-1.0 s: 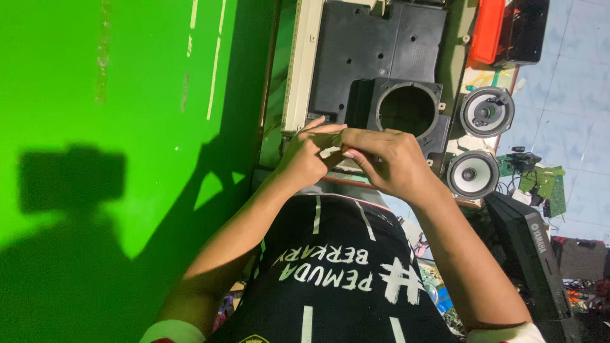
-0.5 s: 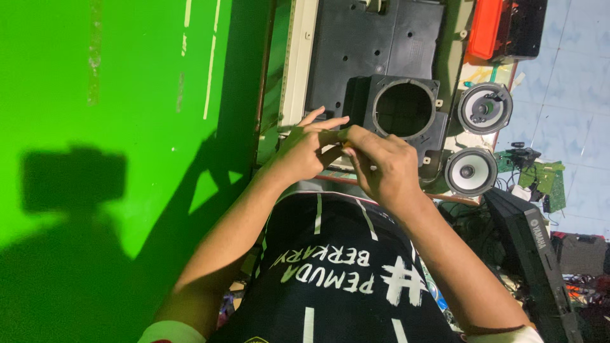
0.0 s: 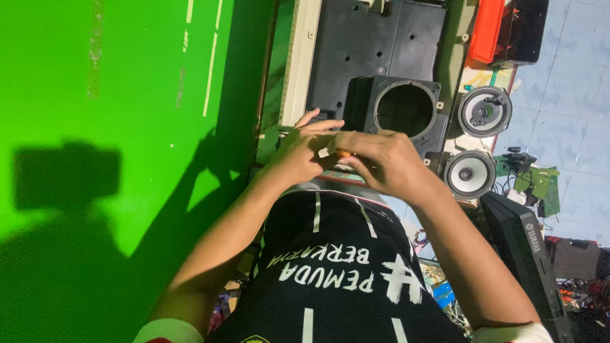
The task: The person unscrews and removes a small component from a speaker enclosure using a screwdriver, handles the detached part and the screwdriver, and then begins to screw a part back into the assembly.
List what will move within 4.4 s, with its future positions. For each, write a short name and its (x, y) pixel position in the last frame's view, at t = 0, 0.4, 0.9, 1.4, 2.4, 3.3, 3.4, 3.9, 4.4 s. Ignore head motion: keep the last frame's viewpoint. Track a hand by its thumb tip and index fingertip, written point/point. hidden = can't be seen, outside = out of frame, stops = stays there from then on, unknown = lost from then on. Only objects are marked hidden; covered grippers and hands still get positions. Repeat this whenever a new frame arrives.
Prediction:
orange-handled screwdriver: (343, 153) (344, 145) (359, 144) (350, 144) (353, 142) (351, 139) (354, 127) (377, 126) (355, 144)
left hand: (347, 163)/(346, 152) (345, 149)/(350, 141) (351, 152)/(354, 149) (350, 147)/(353, 144) (340, 151)/(347, 145) (341, 142)/(349, 138) (342, 144)/(353, 136) (352, 128)/(355, 121) (344, 121)/(338, 113)
right hand: (344, 157)/(337, 138) (342, 151)/(341, 134) (358, 152)/(343, 132) (355, 150)/(345, 131) (358, 147)/(345, 126) (358, 147)/(347, 125) (353, 141)/(353, 110) (386, 122)/(399, 121) (360, 158)/(356, 151)

